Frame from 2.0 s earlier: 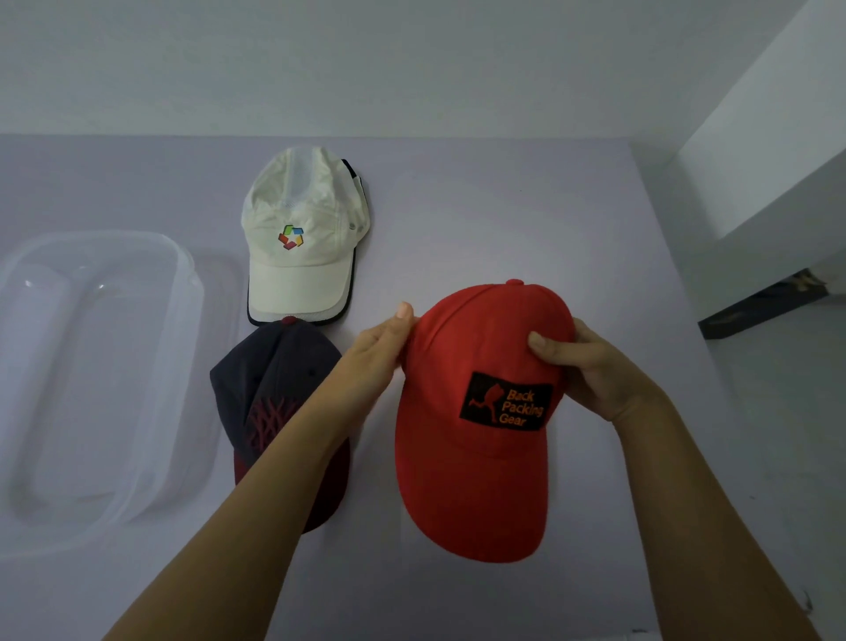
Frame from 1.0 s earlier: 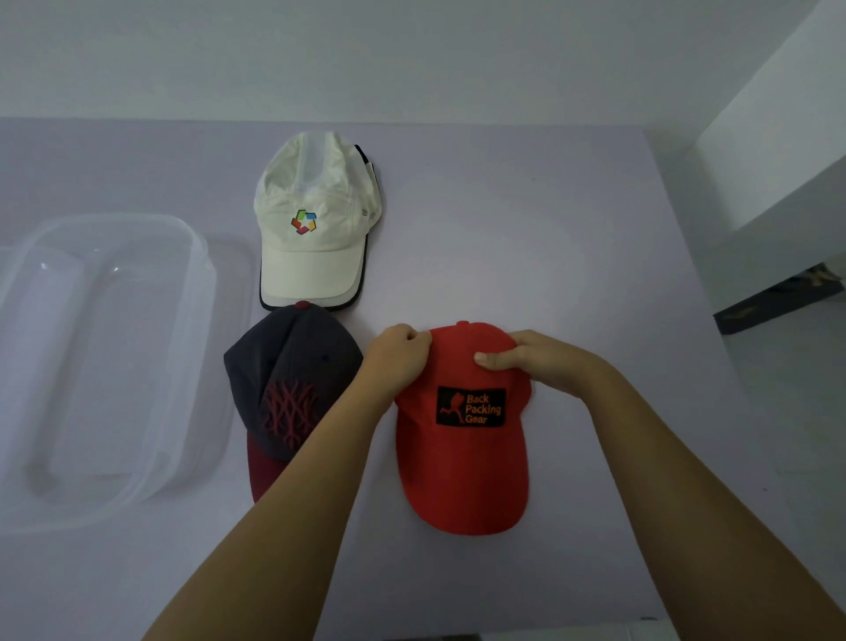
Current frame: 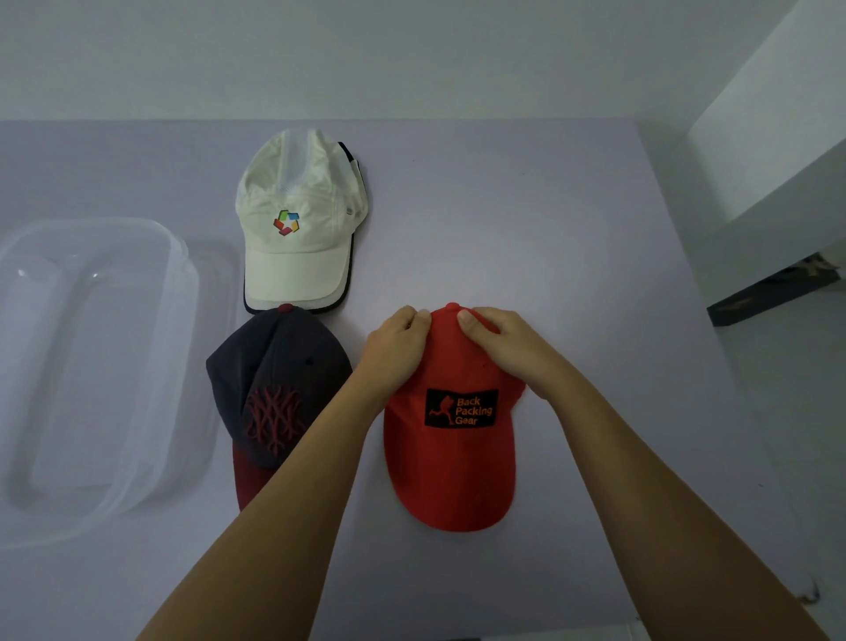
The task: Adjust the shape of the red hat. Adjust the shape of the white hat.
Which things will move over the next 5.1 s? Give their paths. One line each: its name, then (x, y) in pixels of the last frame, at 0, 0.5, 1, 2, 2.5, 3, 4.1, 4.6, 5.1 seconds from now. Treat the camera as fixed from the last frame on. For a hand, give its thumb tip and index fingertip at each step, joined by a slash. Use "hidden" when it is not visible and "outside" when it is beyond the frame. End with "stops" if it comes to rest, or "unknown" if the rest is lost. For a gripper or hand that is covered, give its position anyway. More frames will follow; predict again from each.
red cap with black patch: (452, 418) (452, 422) (452, 421) (385, 393) stops
white cap with colorful logo: (299, 225) (299, 225) (299, 225) (287, 223) (277, 196) (271, 161) (205, 99) (194, 109) (192, 143)
left hand: (426, 307)/(428, 337) (376, 308)/(379, 306) (395, 335)/(403, 350) (253, 258)/(273, 248) (259, 276)/(282, 231) (258, 229)/(267, 156) (213, 202)/(147, 85) (201, 191)/(151, 113) (78, 70)/(126, 64)
right hand: (459, 308)/(443, 320) (551, 335)/(534, 335) (508, 348)/(506, 376) (331, 284)/(321, 246) (316, 279)/(314, 221) (311, 224)/(321, 144) (248, 202)/(232, 83) (215, 198)/(220, 82) (246, 233)/(214, 160)

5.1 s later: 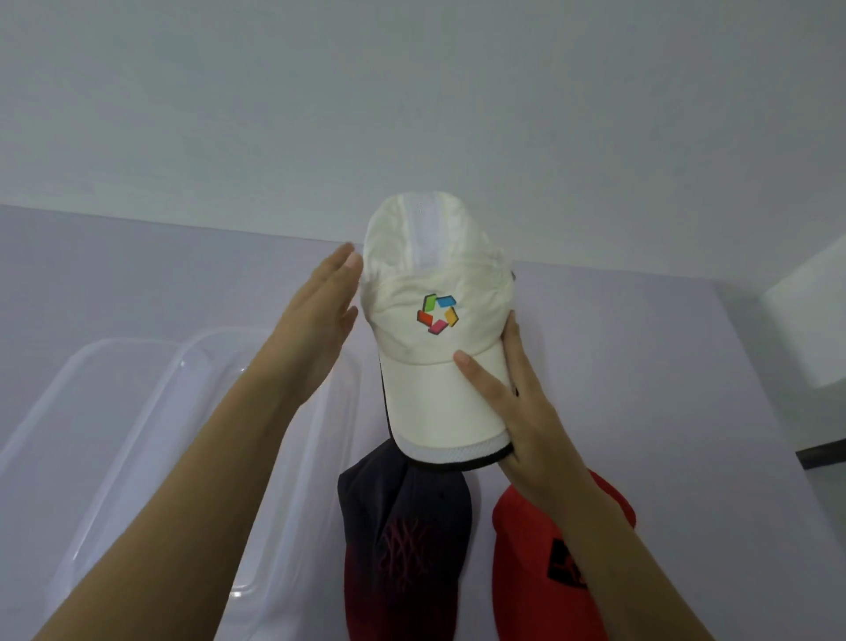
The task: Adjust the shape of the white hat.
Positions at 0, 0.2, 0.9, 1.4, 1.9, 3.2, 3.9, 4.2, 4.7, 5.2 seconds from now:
white cap with colorful logo: (439, 330) (439, 348) (425, 363) (434, 398) (444, 391) (437, 342) (423, 340) (430, 335) (417, 353) (418, 351)
left hand: (371, 272)/(375, 252) (399, 278)/(406, 265) (430, 278)/(427, 306) (434, 316)/(404, 351) (442, 287)/(445, 320) (421, 335)/(411, 316) (395, 247)/(377, 282) (414, 280)/(397, 289) (434, 294)/(399, 307) (454, 273)/(404, 298)
right hand: (465, 404)/(454, 345) (462, 412)/(453, 351) (494, 297)/(491, 251) (477, 307)/(488, 341) (501, 296)/(486, 307) (468, 370)/(436, 352) (446, 372)/(428, 361) (462, 371)/(443, 356) (444, 380)/(432, 353) (439, 381)/(438, 345)

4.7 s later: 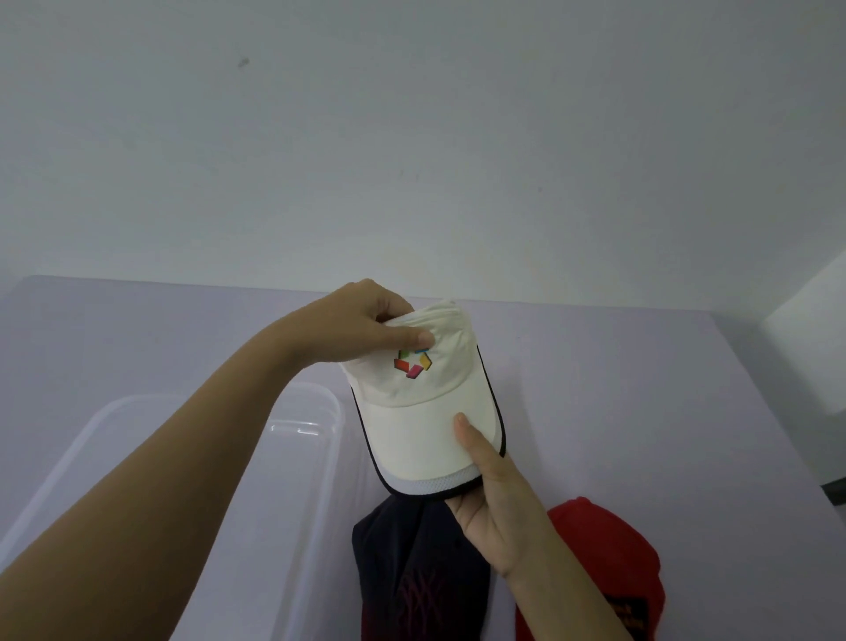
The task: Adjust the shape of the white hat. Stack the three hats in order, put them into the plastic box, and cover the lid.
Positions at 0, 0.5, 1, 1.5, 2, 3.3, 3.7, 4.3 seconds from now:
white cap with colorful logo: (424, 397) (424, 395) (483, 358) (478, 376) (483, 421) (488, 426) (487, 425) (484, 412)
left hand: (437, 340)/(405, 354) (455, 320)/(410, 345) (410, 318)/(402, 342) (472, 398)/(471, 399) (469, 435)/(450, 430) (476, 370)/(470, 386) (461, 368)/(461, 380) (438, 421)/(417, 381)
right hand: (451, 421)/(439, 396) (447, 423)/(444, 388) (514, 386)/(486, 374) (495, 404)/(495, 417) (504, 449)/(539, 444) (503, 381)/(515, 395) (516, 374)/(515, 384) (524, 417)/(524, 390)

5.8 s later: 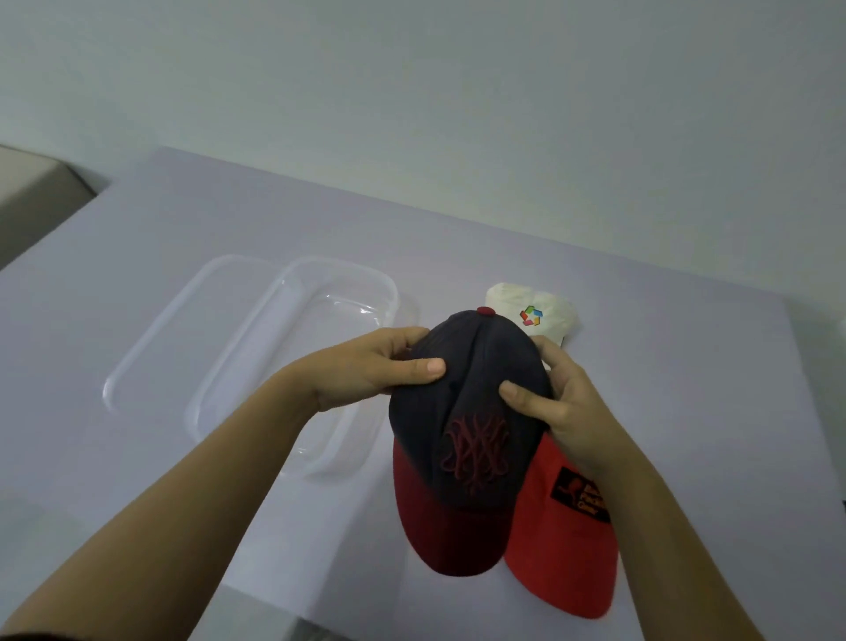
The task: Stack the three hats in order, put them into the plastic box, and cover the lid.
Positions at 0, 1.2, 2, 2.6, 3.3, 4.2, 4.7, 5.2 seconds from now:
red cap with black patch: (566, 515) (566, 515) (566, 515) (565, 509) (527, 460) (325, 246) (330, 325) (336, 320)
navy cap with maroon brim: (465, 439) (280, 373) (296, 388) (296, 388) (296, 388) (273, 376) (245, 356) (255, 356)
left hand: (444, 371)/(452, 369) (276, 361)/(297, 355) (374, 295)/(373, 257) (575, 485)/(557, 443) (518, 429)/(533, 411) (300, 226)/(314, 219) (302, 309)/(313, 309) (290, 323)/(309, 326)
right hand: (500, 386)/(496, 347) (341, 383)/(375, 383) (408, 362)/(432, 349) (590, 483)/(620, 449) (558, 416)/(564, 383) (276, 376)/(339, 335) (255, 383)/(316, 321) (275, 380)/(339, 341)

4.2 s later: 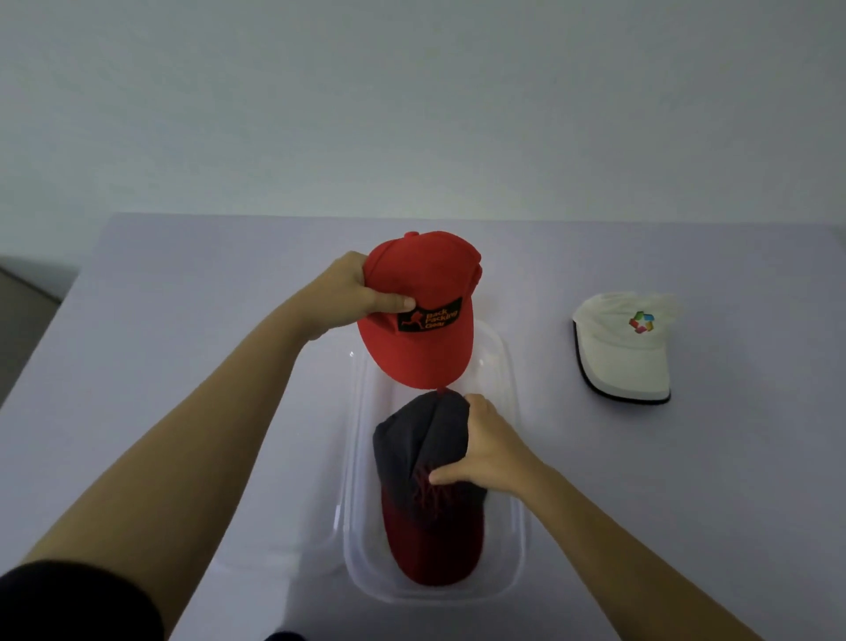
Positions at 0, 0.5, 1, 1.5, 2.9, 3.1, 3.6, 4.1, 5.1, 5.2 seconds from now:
red cap with black patch: (420, 311) (436, 391) (442, 384) (436, 375) (410, 383) (410, 383) (410, 383) (410, 383) (413, 386) (410, 396)
white cap with colorful logo: (625, 344) (625, 344) (625, 344) (625, 344) (625, 344) (625, 344) (630, 353) (624, 332) (418, 274) (422, 289)
navy cap with maroon brim: (430, 485) (419, 488) (432, 484) (430, 480) (521, 456) (521, 456) (521, 456) (521, 456) (417, 498) (415, 504)
left hand: (412, 306)/(415, 289) (425, 394)/(431, 387) (421, 416)/(435, 409) (418, 390)/(395, 356) (560, 347)/(533, 299) (609, 328)/(562, 293) (629, 344)/(616, 318) (624, 325)/(614, 321) (407, 282)/(382, 274) (409, 294)/(380, 290)
right hand: (427, 481)/(458, 402) (422, 504)/(449, 404) (436, 490)/(477, 417) (436, 467)/(474, 386) (603, 361)/(627, 324) (650, 350)/(677, 304) (655, 361)/(668, 319) (642, 333)/(660, 279) (423, 486)/(452, 366) (421, 503)/(443, 374)

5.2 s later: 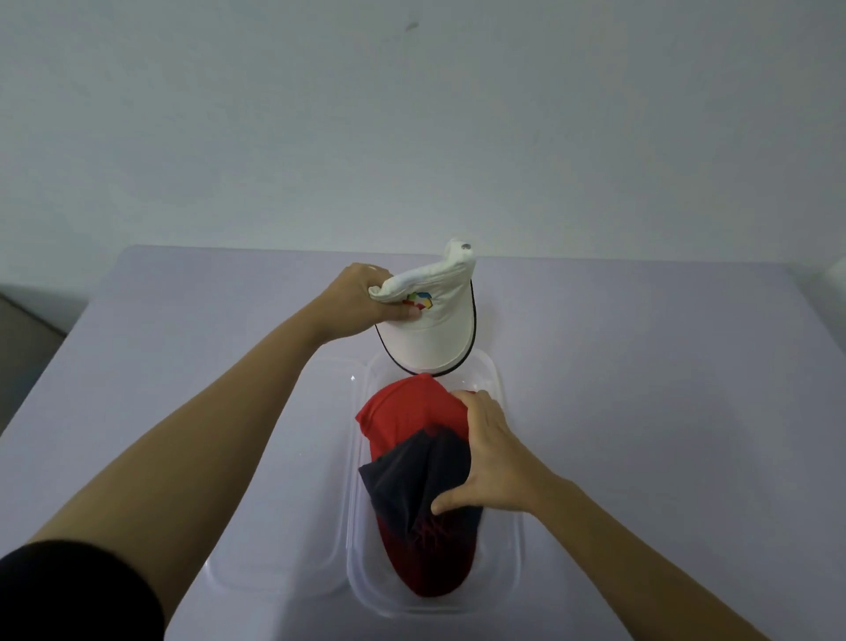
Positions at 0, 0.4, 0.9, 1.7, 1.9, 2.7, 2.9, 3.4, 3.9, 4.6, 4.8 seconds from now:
red cap with black patch: (414, 412) (416, 418) (428, 402) stops
white cap with colorful logo: (427, 313) (433, 371) (438, 370) (436, 376) (436, 373) (432, 368) stops
navy cap with maroon brim: (423, 508) (423, 508) (438, 500) (438, 500) (438, 500) (438, 500) (440, 497) (432, 496) stops
clear plastic lid: (288, 476) (288, 476) (288, 476) (288, 476) (288, 476) (288, 476) (288, 476) (288, 476) (295, 469) (416, 412) (432, 445)
left hand: (416, 317)/(389, 314) (428, 383)/(411, 379) (431, 385)/(416, 383) (397, 367)/(385, 368) (393, 361)/(384, 365) (398, 390)/(394, 383) (415, 447)/(403, 445) (364, 432)/(351, 417) (274, 472)/(220, 481) (341, 400)/(318, 353) (374, 418)/(352, 404)
right hand: (427, 508)/(446, 390) (428, 508)/(449, 386) (475, 375)/(470, 344) (468, 377)/(484, 369) (463, 370)/(467, 349) (481, 397)/(479, 395) (468, 451)/(479, 441) (414, 498)/(439, 431) (409, 499)/(445, 431) (480, 388)/(502, 356) (489, 430)/(514, 404)

